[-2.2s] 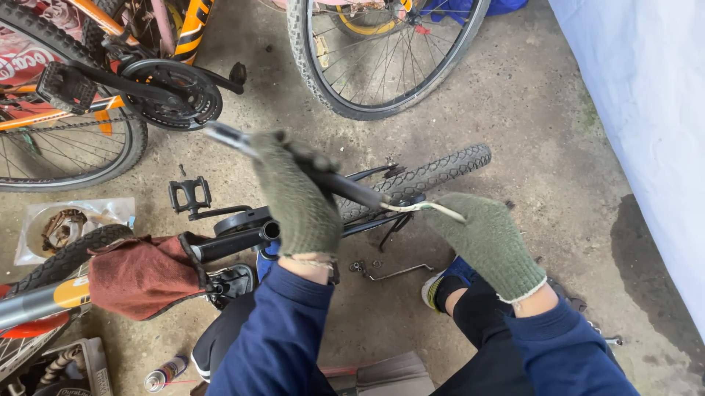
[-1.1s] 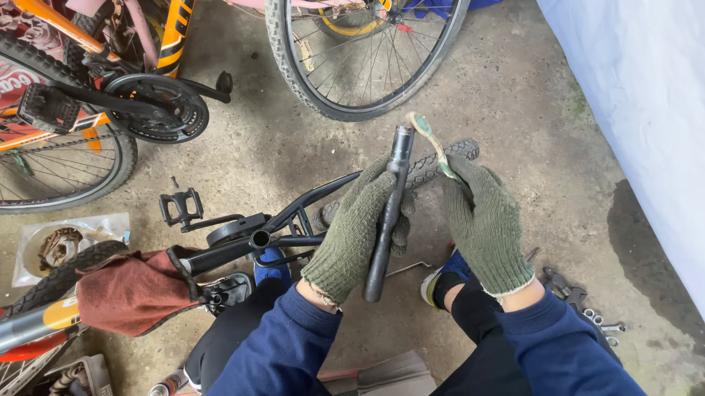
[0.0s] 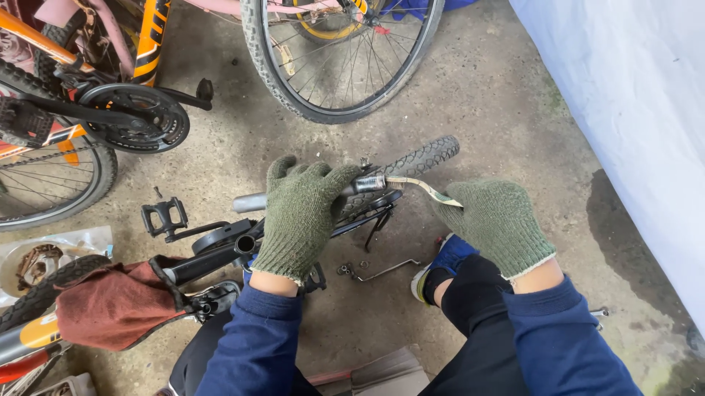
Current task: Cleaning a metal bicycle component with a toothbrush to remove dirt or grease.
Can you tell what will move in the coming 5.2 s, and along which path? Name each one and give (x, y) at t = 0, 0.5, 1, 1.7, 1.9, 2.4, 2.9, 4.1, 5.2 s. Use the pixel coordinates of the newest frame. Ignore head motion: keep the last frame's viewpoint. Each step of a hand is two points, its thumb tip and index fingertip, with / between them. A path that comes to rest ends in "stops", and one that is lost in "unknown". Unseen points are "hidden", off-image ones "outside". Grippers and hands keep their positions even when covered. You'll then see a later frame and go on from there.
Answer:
grey metal seat post tube: (311, 194) (322, 204) (341, 205) (359, 225) (345, 221) (357, 235) (364, 241) stops
white and green toothbrush: (445, 199) (414, 219) (432, 192) (464, 205) (462, 203) (479, 207) (472, 205) (474, 209) (475, 210)
left hand: (346, 198)/(354, 175) (354, 209)/(366, 194) (374, 202)/(376, 184) (389, 224)/(394, 203) (380, 225)/(388, 203) (385, 235)/(393, 222) (399, 248)/(404, 230) (403, 256)/(407, 232) (416, 251)/(411, 229)
right hand: (437, 209)/(449, 193) (426, 222)/(427, 160) (480, 156)/(454, 173) (530, 152)/(498, 187) (554, 147)/(526, 189) (546, 158)/(525, 203) (530, 154)/(506, 193) (558, 146)/(527, 169) (558, 154)/(531, 184)

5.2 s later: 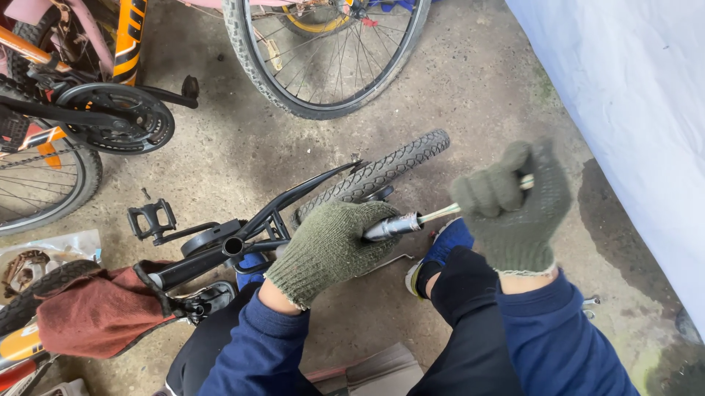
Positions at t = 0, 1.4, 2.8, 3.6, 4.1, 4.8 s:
grey metal seat post tube: (352, 236) (349, 232) (337, 214) (333, 214) (321, 210) (320, 215)
white and green toothbrush: (463, 205) (461, 200) (465, 175) (456, 180) (478, 168) (410, 183)
left hand: (405, 247)/(400, 225) (387, 238)/(397, 213) (372, 215)/(382, 180) (375, 212)/(374, 186) (362, 202)/(354, 167) (301, 154)/(337, 139)
right hand: (544, 146)/(518, 177) (546, 142)/(516, 154) (481, 149)/(474, 142) (485, 147)/(473, 142) (538, 154)/(520, 132) (427, 206)/(426, 183)

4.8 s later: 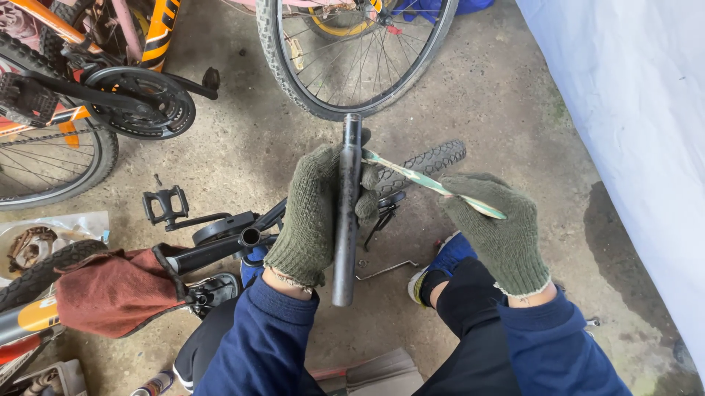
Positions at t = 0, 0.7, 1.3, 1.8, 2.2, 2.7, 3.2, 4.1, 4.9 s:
grey metal seat post tube: (347, 209) (355, 208) (345, 209) (351, 218) (354, 214) (362, 219) (361, 214) (329, 205) (317, 204)
white and green toothbrush: (434, 185) (406, 192) (399, 191) (409, 173) (401, 185) (411, 183) (400, 195) (371, 213) (360, 228)
left hand: (335, 148)/(369, 136) (344, 157)/(370, 140) (343, 164)/(354, 132) (348, 158)/(370, 138) (354, 159)/(366, 132) (374, 177)/(365, 136) (387, 179)/(380, 140) (280, 130)/(309, 116) (284, 127)/(316, 119)
right hand: (449, 209)/(451, 186) (416, 213)/(409, 184) (411, 208)/(405, 184) (415, 199)/(411, 172) (410, 204)/(404, 177) (415, 204)/(410, 178) (401, 214)/(401, 182) (382, 231)/(377, 200) (372, 248)/(360, 227)

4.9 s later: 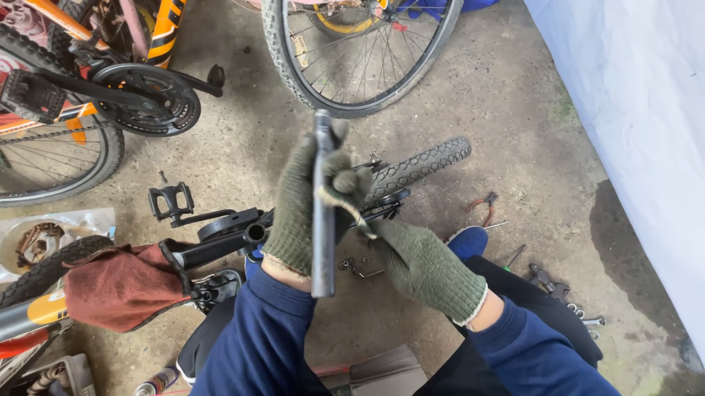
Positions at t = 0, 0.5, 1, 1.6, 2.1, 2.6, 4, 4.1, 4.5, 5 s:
grey metal seat post tube: (323, 204) (329, 205) (286, 182) (281, 181) (312, 157) (293, 144) (313, 157) (314, 156) (306, 161) (304, 161)
white and green toothbrush: (365, 228) (365, 228) (364, 237) (365, 233) (392, 206) (402, 196) (389, 203) (388, 202) (383, 205) (375, 214)
left hand: (290, 126)/(323, 118) (289, 122)/(316, 116) (259, 116)/(282, 111) (255, 129)/(273, 126) (303, 138)/(311, 137) (335, 144)/(320, 134) (333, 144)/(336, 144) (336, 144)/(340, 142) (324, 144)/(334, 145) (315, 143)/(325, 151)
right hand: (377, 249)/(365, 227) (372, 251)/(363, 234) (370, 254)/(366, 236) (376, 249)/(367, 224) (390, 226)/(390, 202) (407, 233)/(401, 213) (388, 239)/(387, 219) (389, 238)/(386, 216) (384, 237)/(383, 215) (369, 249)/(371, 216)

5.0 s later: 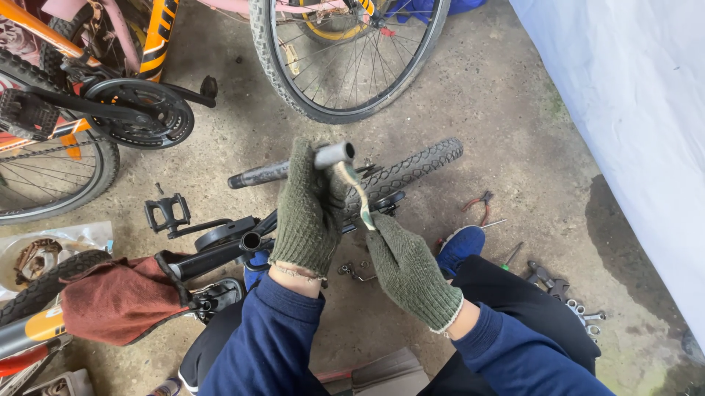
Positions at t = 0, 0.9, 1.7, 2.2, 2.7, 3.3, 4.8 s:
grey metal seat post tube: (293, 167) (293, 170) (303, 167) (309, 173) (271, 169) (260, 173) (267, 173)
white and green toothbrush: (367, 218) (373, 210) (385, 199) (387, 202) (379, 213) (371, 216) (373, 217)
left hand: (304, 149)/(314, 157) (303, 159)/(314, 153) (320, 151)/(326, 152) (338, 159)/(328, 151) (310, 156)/(287, 155) (306, 157)/(286, 160) (319, 163)/(301, 159)
right hand: (362, 252)/(363, 219) (381, 247)/(374, 225) (384, 231)/(386, 206) (389, 244)/(384, 221) (382, 257)/(375, 235) (378, 263)/(365, 246) (377, 253)/(371, 251)

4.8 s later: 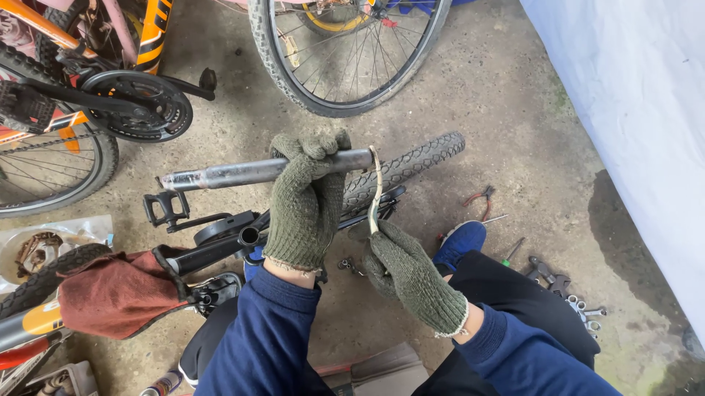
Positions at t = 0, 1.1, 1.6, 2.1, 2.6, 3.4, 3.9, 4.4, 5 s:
grey metal seat post tube: (267, 171) (263, 145) (276, 145) (270, 149) (247, 148) (275, 150) (250, 142) (230, 145) (272, 134)
white and green toothbrush: (373, 215) (386, 212) (375, 224) (352, 233) (344, 248) (351, 239) (354, 253) (357, 255) (362, 250)
left hand: (320, 160)/(301, 156) (295, 165)/(284, 135) (309, 162)/(297, 145) (270, 133)/(290, 157) (251, 130)/(272, 156) (281, 136)/(296, 161) (280, 137)/(292, 164) (245, 130)/(270, 157) (295, 130)/(303, 159)
right hand: (377, 251)/(372, 249) (403, 235)/(394, 219) (385, 240)/(376, 226) (360, 257)/(349, 234) (366, 278)/(347, 259) (358, 271)/(345, 254) (341, 284)/(358, 289) (343, 285)/(350, 290) (351, 279)/(360, 290)

